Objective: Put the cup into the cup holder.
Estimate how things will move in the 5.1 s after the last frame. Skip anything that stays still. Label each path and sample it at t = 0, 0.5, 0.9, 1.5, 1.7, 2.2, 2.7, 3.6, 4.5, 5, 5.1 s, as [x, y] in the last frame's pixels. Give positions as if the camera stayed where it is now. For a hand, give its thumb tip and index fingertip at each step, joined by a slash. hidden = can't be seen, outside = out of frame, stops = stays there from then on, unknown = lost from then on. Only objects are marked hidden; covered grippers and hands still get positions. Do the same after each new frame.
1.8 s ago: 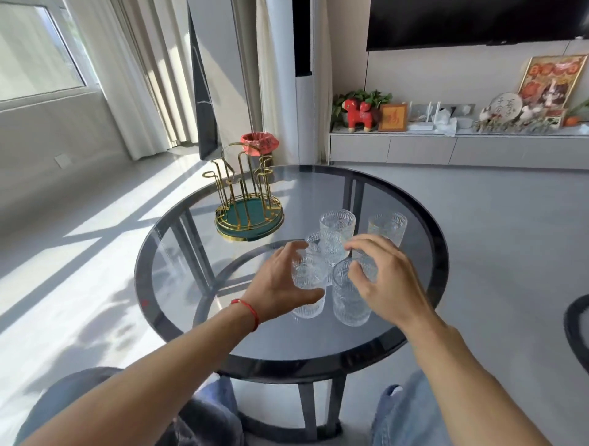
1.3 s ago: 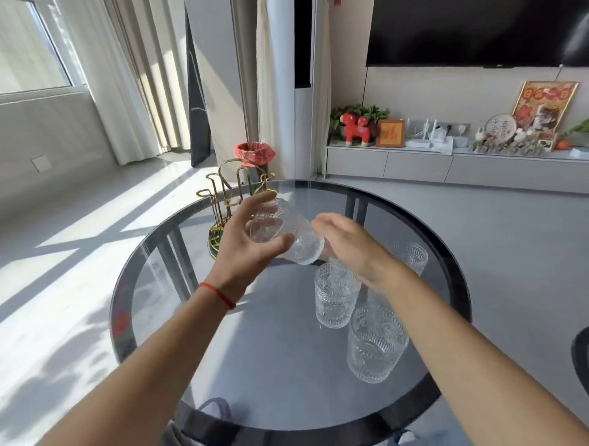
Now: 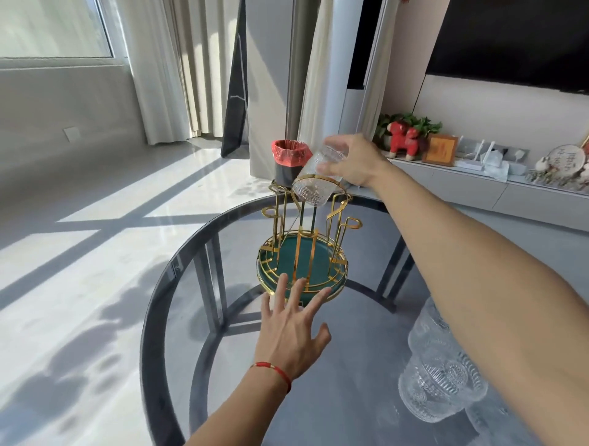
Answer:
clear ribbed glass cup: [319, 176] [310, 203] stops
clear ribbed glass cup: [440, 384] [440, 384] [440, 384] [442, 381] [439, 377] [399, 311] [421, 249] [342, 205] [345, 225] stops
left hand: [328, 323]/[326, 284] [329, 321]/[325, 284] [327, 322]/[323, 286] [458, 409]/[428, 327] [458, 408]/[431, 329] [401, 313]/[359, 279] [344, 319]/[328, 289] [332, 323]/[322, 283] [365, 357]/[360, 309] outside/[513, 402] outside/[506, 403]
right hand: [317, 170]/[324, 140] [310, 199]/[301, 176] [353, 187]/[333, 174] [482, 336]/[455, 328] [509, 343]/[484, 336] [449, 326]/[433, 286] [416, 245]/[437, 215] [337, 214]/[342, 181] [456, 277]/[434, 271] outside outside

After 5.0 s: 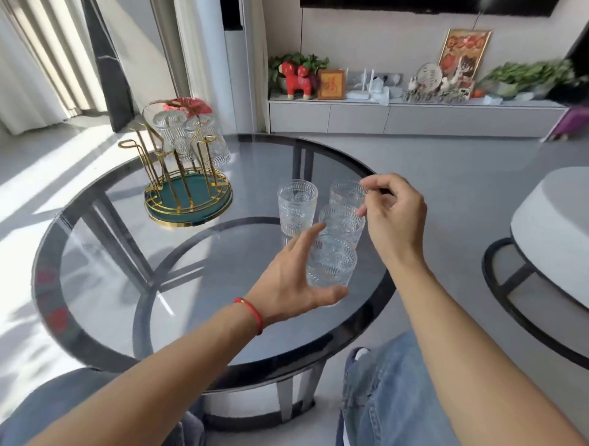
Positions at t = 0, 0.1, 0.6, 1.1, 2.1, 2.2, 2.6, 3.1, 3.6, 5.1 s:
clear ribbed glass cup: [330, 266] [330, 269] [250, 213] [240, 199] [122, 103] [126, 109] [144, 142] [145, 147] stops
clear ribbed glass cup: [341, 227] [341, 227] [341, 227] [341, 227] [341, 227] [341, 227] [341, 227] [341, 227] [341, 227] [229, 200]
left hand: [346, 288]/[323, 224] [346, 283]/[323, 228] [242, 207]/[240, 203] [185, 201]/[189, 200] [206, 232]/[197, 206] [206, 232]/[197, 207] [205, 232]/[195, 206] [203, 232]/[194, 207] [238, 241]/[228, 209] [210, 194]/[210, 179]
right hand: [374, 194]/[361, 187] [373, 194]/[363, 185] [276, 219]/[271, 197] [239, 198]/[258, 171] [94, 80]/[116, 54] [100, 92]/[116, 63] [136, 133]/[127, 108] [149, 134]/[143, 129] [276, 215]/[262, 208] [246, 193]/[247, 187]

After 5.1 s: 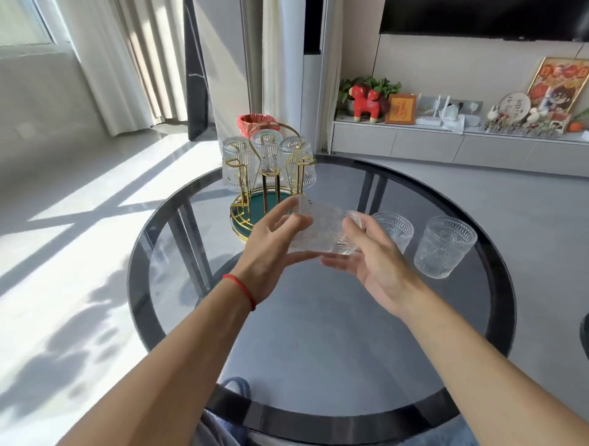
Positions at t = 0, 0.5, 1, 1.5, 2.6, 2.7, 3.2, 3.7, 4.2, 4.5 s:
clear ribbed glass cup: [324, 228] [336, 154] [307, 164] [308, 179] stops
clear ribbed glass cup: [393, 233] [393, 233] [393, 233] [393, 233] [364, 252] [353, 253] [321, 228] [250, 146] [231, 170] [233, 183]
left hand: [311, 221]/[304, 203] [298, 268]/[289, 227] [292, 264]/[285, 234] [291, 262]/[284, 237] [375, 263]/[349, 223] [368, 259]/[337, 229] [317, 239]/[303, 215] [278, 266]/[273, 225] [275, 268]/[272, 234] [275, 264]/[270, 235]
right hand: [344, 223]/[340, 215] [339, 140]/[354, 115] [299, 150]/[318, 130] [298, 169]/[324, 148] [392, 238]/[374, 227] [389, 239]/[366, 231] [346, 219]/[328, 221] [248, 129]/[271, 111] [222, 160]/[244, 134] [226, 164]/[247, 150]

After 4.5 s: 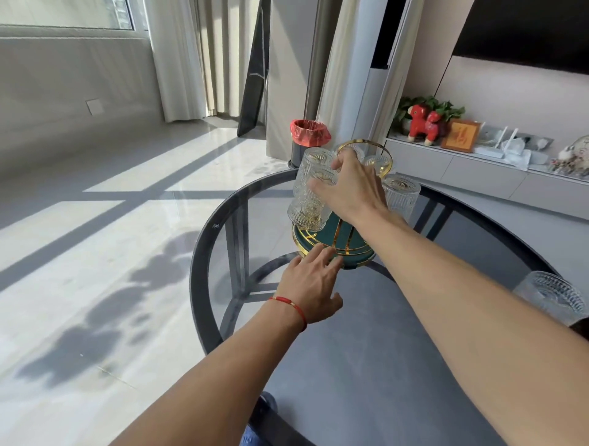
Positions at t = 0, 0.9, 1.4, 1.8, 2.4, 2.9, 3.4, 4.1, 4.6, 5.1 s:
clear ribbed glass cup: [550, 298] [548, 310] [479, 298] [442, 284] [396, 183] [356, 209] [355, 215] stops
left hand: [341, 291]/[338, 258] [417, 314]/[423, 284] [514, 317]/[449, 261] [450, 278]/[410, 259] [349, 298]/[346, 259] [350, 294]/[349, 259] [349, 295]/[347, 263] stops
right hand: [312, 179]/[335, 166] [518, 307]/[582, 288] [461, 331]/[478, 279] [474, 286]/[445, 280] [391, 179]/[418, 144] [341, 191]/[353, 172] [356, 194]/[363, 174] [365, 232]/[352, 194] [368, 233]/[354, 194] [394, 205]/[397, 174]

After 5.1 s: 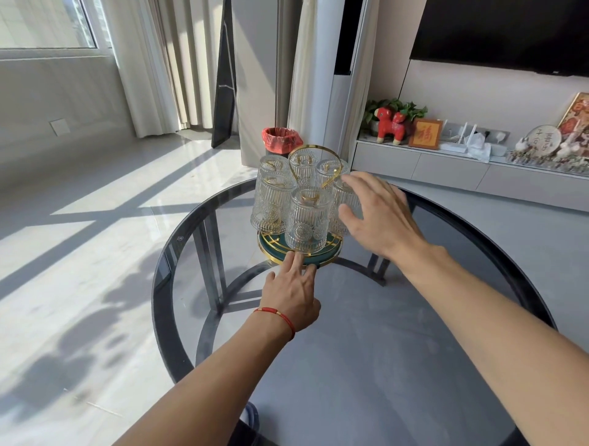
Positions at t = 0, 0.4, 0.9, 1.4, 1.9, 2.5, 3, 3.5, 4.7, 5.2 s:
left hand: [313, 295]/[310, 267] [312, 295]/[309, 267] [312, 295]/[310, 269] [316, 291]/[306, 263] [317, 290]/[308, 251] stops
right hand: [342, 204]/[344, 174] [353, 212]/[348, 178] [355, 212]/[348, 181] [366, 170]/[349, 161] [366, 177]/[335, 160] [363, 165]/[336, 166] [365, 172]/[336, 163] [365, 169]/[337, 157] [303, 118]/[300, 160] [307, 110]/[298, 148]

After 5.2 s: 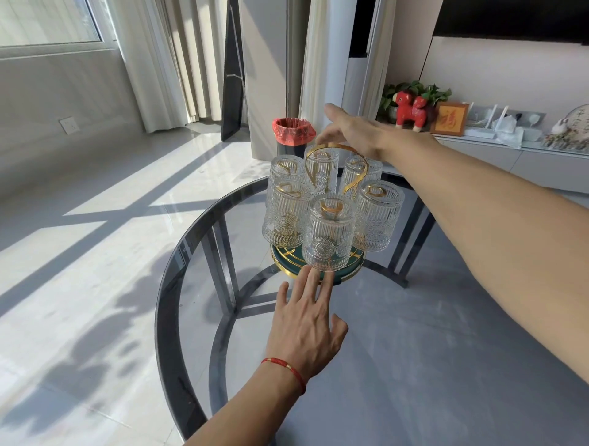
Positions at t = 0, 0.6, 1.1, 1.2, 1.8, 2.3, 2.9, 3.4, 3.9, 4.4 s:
right hand: [326, 102]/[315, 147] [326, 105]/[319, 145] [295, 105]/[290, 142] [292, 111]/[290, 144] [269, 126]/[283, 170] [277, 124]/[288, 169] [319, 181]/[298, 173] [284, 226]/[273, 187] [282, 230]/[270, 187] [285, 232]/[270, 188]

